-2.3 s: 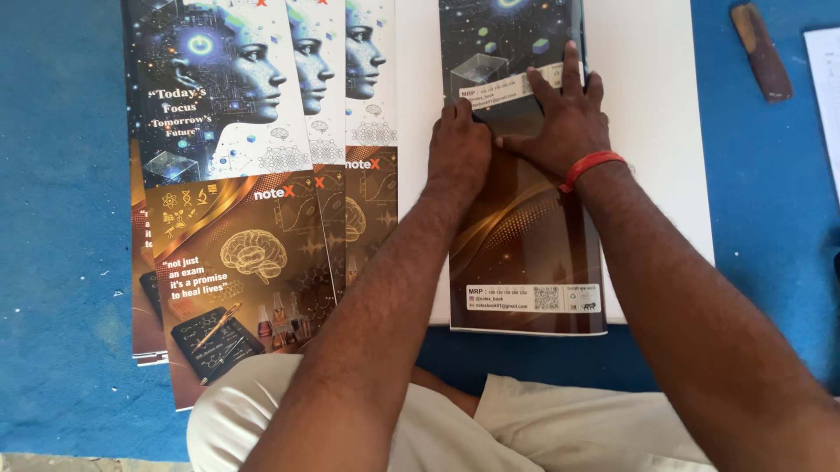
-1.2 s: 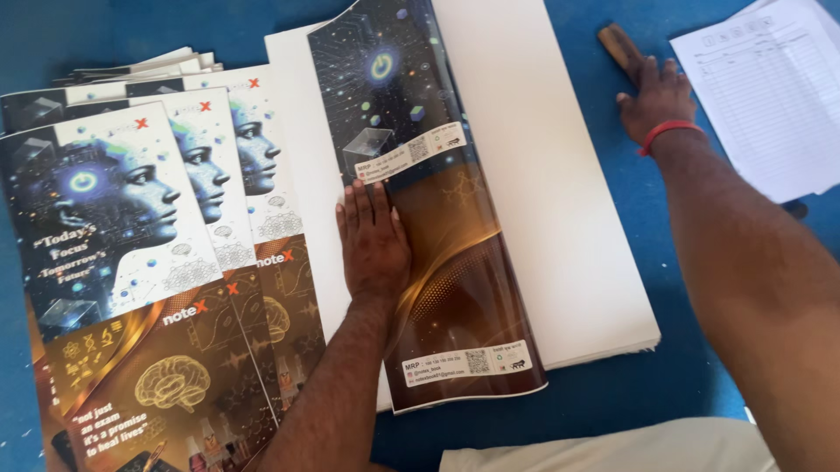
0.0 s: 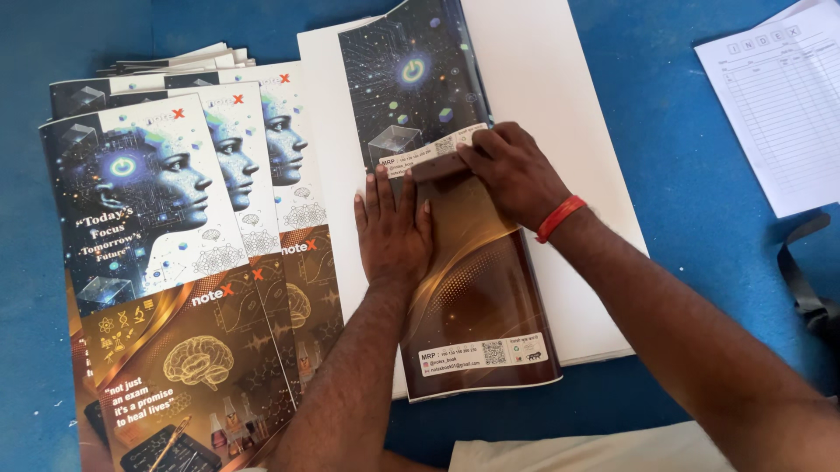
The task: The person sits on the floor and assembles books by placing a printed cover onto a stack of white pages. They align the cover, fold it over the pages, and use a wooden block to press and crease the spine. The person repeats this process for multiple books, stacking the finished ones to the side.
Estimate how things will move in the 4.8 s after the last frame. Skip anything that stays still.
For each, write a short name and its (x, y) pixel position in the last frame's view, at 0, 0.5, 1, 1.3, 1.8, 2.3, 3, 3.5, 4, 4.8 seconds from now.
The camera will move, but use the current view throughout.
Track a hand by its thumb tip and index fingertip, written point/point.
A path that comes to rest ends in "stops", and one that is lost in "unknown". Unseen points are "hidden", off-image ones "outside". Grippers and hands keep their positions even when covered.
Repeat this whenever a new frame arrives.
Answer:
dark brown wooden block: (459, 163) (474, 170) (487, 170) (496, 190) (513, 214) (521, 233) (531, 271) (538, 295) (545, 323) (557, 368)
right hand: (485, 170)/(462, 146) (491, 177)/(477, 158) (501, 175)/(490, 158) (494, 199)/(498, 176) (507, 219)/(512, 199) (510, 237)/(516, 214) (524, 267)/(526, 247) (534, 293)/(535, 273) (542, 319)/(542, 301) (570, 353)/(548, 338)

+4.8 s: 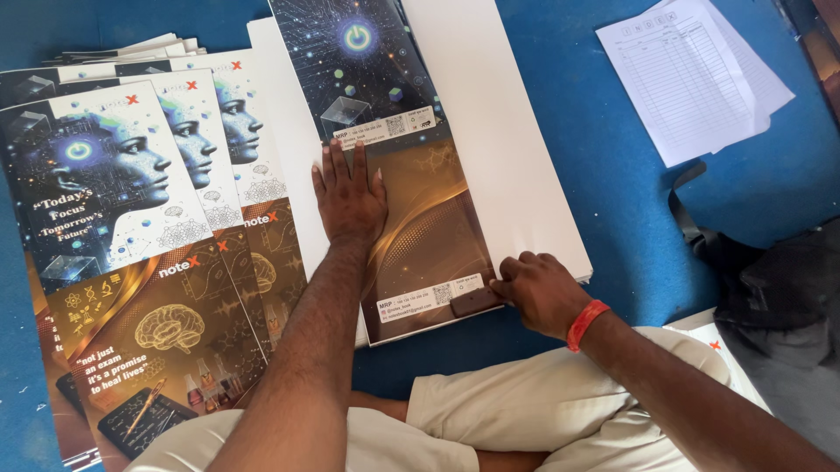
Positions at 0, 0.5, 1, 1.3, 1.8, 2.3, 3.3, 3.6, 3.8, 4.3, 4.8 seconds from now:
folded notebook with blue and brown printed cover: (392, 153) (393, 155) (398, 164) (390, 184) (381, 183) stops
dark brown wooden block: (495, 296) (503, 318) (483, 225) (469, 215) (448, 160) (444, 160) (436, 126) (431, 110) (427, 101) (420, 87) (415, 72)
left hand: (378, 173)/(357, 141) (378, 175)/(356, 142) (380, 184)/(365, 149) (371, 206)/(354, 172) (367, 209)/(349, 172) stops
right hand: (510, 295)/(491, 286) (528, 315)/(507, 317) (481, 280)/(482, 233) (463, 260)/(462, 217) (439, 187)/(439, 148) (441, 200)/(439, 161) (436, 177)/(432, 136) (461, 150)/(424, 120) (457, 140)/(419, 111) (452, 122)/(413, 98) (449, 109)/(408, 83)

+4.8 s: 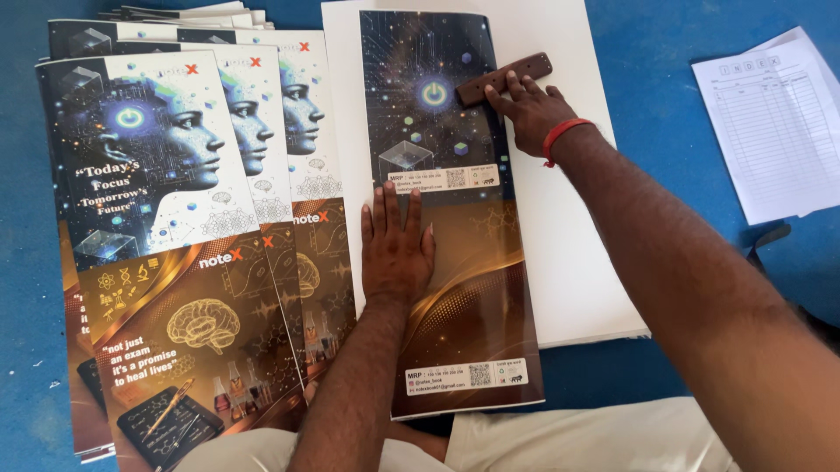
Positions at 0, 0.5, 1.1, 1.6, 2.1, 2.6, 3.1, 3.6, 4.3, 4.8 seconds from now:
folded notebook with blue and brown printed cover: (448, 203) (447, 204) (445, 200) (446, 198) (448, 193) (454, 198) (476, 224) (514, 227) (483, 193) (468, 161)
dark brown wooden block: (503, 80) (499, 58) (495, 24) (570, 43) (654, 193) (678, 242) stops
left hand: (428, 229)/(413, 188) (428, 229)/(413, 188) (427, 226)/(412, 185) (427, 223)/(413, 181) (426, 218)/(412, 177) (478, 279)/(462, 240) (561, 343)/(534, 292) (488, 401)/(489, 305) (430, 325)/(427, 321) (398, 286)/(390, 281)
right hand: (528, 122)/(487, 87) (521, 106)/(483, 63) (509, 64)/(475, 25) (568, 71)/(557, 39) (658, 209)/(649, 165) (532, 311)/(539, 307) (559, 315)/(529, 300) (572, 333)/(598, 285) (538, 302)/(545, 279) (535, 310)/(532, 289)

